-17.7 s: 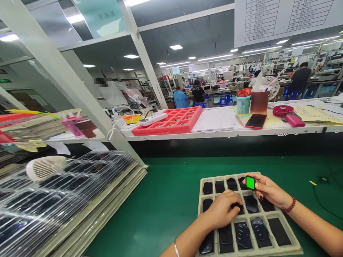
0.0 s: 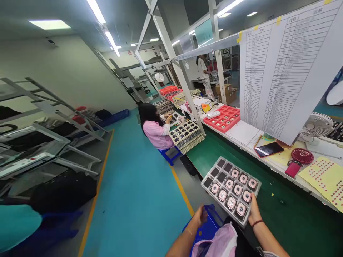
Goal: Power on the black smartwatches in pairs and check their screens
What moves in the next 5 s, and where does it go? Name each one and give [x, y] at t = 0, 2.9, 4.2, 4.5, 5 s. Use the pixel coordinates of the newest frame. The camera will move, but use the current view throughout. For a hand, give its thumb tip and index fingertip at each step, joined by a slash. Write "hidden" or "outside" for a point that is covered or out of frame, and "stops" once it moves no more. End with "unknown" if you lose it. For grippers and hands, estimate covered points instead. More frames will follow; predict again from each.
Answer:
stack of clear plastic watch trays: hidden [213, 172] [225, 183] [220, 184] [223, 182]
pink smartwatch: hidden [205, 174] [239, 189] [225, 183] [230, 179]
pink smartwatch: hidden [210, 179] [237, 178] [219, 176] [223, 173]
pink smartwatch: hidden [212, 172] [226, 173] [210, 180] [215, 178]
pink smartwatch: hidden [216, 184] [234, 171] [213, 170] [217, 168]

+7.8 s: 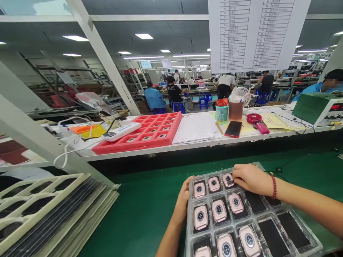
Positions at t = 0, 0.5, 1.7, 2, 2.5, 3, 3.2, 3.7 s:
stack of clear plastic watch trays: [242, 214] [241, 215] [245, 221] [246, 222] stops
pink smartwatch: [228, 179] [230, 181] [232, 187] stops
pink smartwatch: [236, 203] [236, 203] [236, 203] [236, 203] [240, 214] [242, 215] [241, 212] [241, 212]
pink smartwatch: [214, 184] [214, 184] [214, 184] [214, 184] [214, 184] [214, 184] [214, 184] [213, 193]
right hand: [236, 177]/[238, 183] [238, 165]/[237, 167] [231, 178]/[238, 183] [238, 188]/[239, 194] [243, 199]/[253, 209] [244, 203]/[252, 209] [234, 192]/[236, 198] [222, 181]/[225, 188]

